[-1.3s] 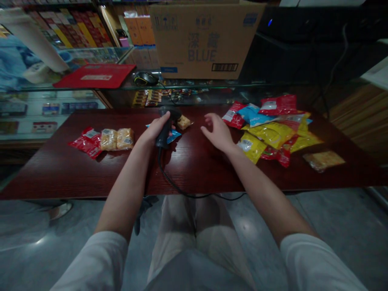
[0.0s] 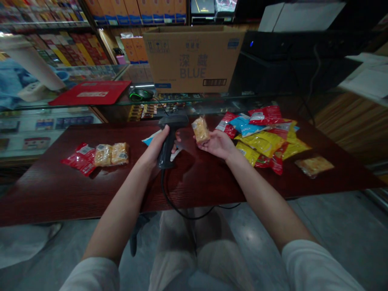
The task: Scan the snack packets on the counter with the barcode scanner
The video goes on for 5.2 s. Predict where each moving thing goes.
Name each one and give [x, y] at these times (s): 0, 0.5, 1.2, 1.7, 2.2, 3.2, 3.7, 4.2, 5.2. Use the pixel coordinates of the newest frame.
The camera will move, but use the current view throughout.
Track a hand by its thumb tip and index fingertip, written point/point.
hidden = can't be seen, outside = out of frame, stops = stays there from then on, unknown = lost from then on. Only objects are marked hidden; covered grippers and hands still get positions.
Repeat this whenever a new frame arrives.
black barcode scanner: [170, 136] [172, 140] [174, 141] [159, 136] [168, 140] [177, 137] [163, 135] [179, 143] [179, 144]
clear-wrapped pastry packet with raisins: [201, 131] [202, 134] [201, 134] [261, 102] [261, 118] [263, 126] stops
blue snack packet: [152, 140] [152, 140] [152, 140] [152, 140] [152, 140] [189, 148] [200, 140] [208, 128] [217, 123]
left hand: [169, 121]/[179, 133] [176, 126]/[183, 137] [180, 127]/[183, 140] [164, 123]/[166, 134] [175, 127]/[177, 137] [173, 121]/[186, 134] [159, 116]/[171, 127] [180, 128]/[190, 140] [182, 129]/[189, 143]
right hand: [208, 132]/[198, 133] [202, 135]/[197, 135] [202, 135]/[198, 134] [255, 117]/[266, 99] [259, 122]/[267, 116] [199, 146]/[202, 139] [204, 147]/[205, 137] [208, 138]/[214, 128] [215, 133]/[222, 122]

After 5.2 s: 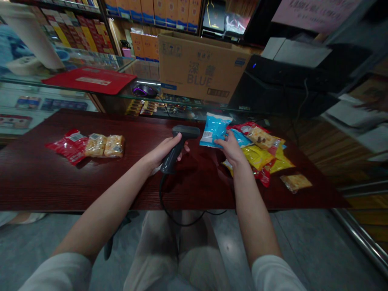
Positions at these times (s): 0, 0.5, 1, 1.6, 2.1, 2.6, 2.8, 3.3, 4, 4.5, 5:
black barcode scanner: [178, 145] [177, 144] [178, 143] [178, 143] [182, 146] [174, 138] [153, 133] [102, 127] [109, 130] [163, 139] [164, 143]
blue snack packet: [216, 131] [263, 130] [253, 138] [222, 156] stops
clear-wrapped pastry packet: [115, 145] [115, 145] [115, 145] [115, 145] [115, 145] [115, 145] [115, 145] [115, 145] [122, 146] [172, 156] [179, 154]
clear-wrapped pastry packet: [96, 145] [96, 145] [96, 145] [96, 145] [96, 145] [96, 145] [96, 145] [96, 145] [99, 153] [149, 162] [156, 166]
left hand: [184, 131]/[188, 145] [185, 134]/[187, 144] [185, 133]/[187, 143] [180, 135]/[184, 142] [184, 139]/[188, 144] [172, 130]/[182, 137] [157, 119]/[165, 126] [103, 119]/[112, 124] [111, 120]/[120, 127] [165, 128]/[172, 135] [167, 133]/[174, 140]
right hand: [214, 139]/[221, 131] [258, 134]/[272, 124] [256, 147]/[262, 135] [226, 149]/[230, 139] [183, 158]/[186, 153] [183, 159]/[186, 157] [186, 161]/[186, 159] [185, 162]/[185, 161] [184, 160]/[185, 159] [182, 163]/[186, 150] [181, 165]/[186, 157]

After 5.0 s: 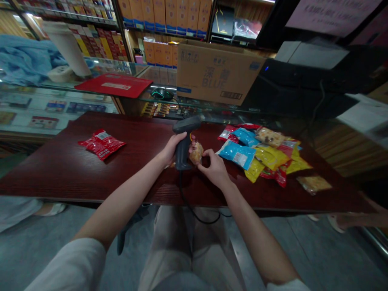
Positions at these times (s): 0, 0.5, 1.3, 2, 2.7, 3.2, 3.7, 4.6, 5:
black barcode scanner: [184, 141] [185, 142] [193, 151] [196, 155] [193, 152] [179, 145] [192, 147] [180, 142] [181, 147]
clear-wrapped pastry packet: [196, 152] [196, 151] [215, 141] [214, 140] [221, 139] [264, 142] [263, 144] [266, 149] [266, 149]
clear-wrapped pastry packet: [172, 163] [172, 163] [172, 163] [172, 163] [172, 163] [172, 163] [172, 163] [213, 150] [226, 141]
left hand: [188, 131]/[193, 138] [190, 133]/[195, 140] [201, 145]/[203, 151] [208, 152]/[204, 160] [203, 145]/[201, 152] [188, 136]/[187, 144] [198, 134]/[202, 146] [188, 130]/[190, 142] [191, 139]/[189, 148]
right hand: [197, 163]/[201, 156] [191, 160]/[198, 152] [207, 150]/[211, 144] [206, 151]/[213, 141] [213, 145]/[224, 134] [258, 145]/[268, 139] [260, 147]/[262, 141] [206, 156]/[210, 141] [219, 147]/[227, 128]

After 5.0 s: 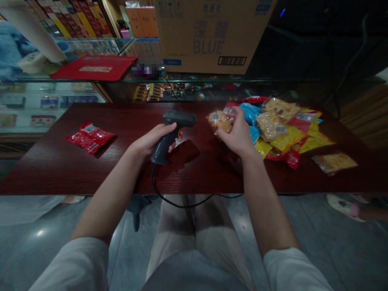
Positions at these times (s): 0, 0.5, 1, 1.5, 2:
clear-wrapped pastry packet: [219, 122] [214, 129] [211, 131] [242, 111] [222, 123]
left hand: [179, 123]/[181, 134] [186, 129]/[185, 138] [189, 131]/[185, 140] [180, 121]/[181, 131] [180, 120]/[183, 126]
right hand: [218, 129]/[226, 104] [213, 137]/[215, 117] [211, 139]/[211, 121] [238, 120]/[244, 104] [225, 122]/[223, 115]

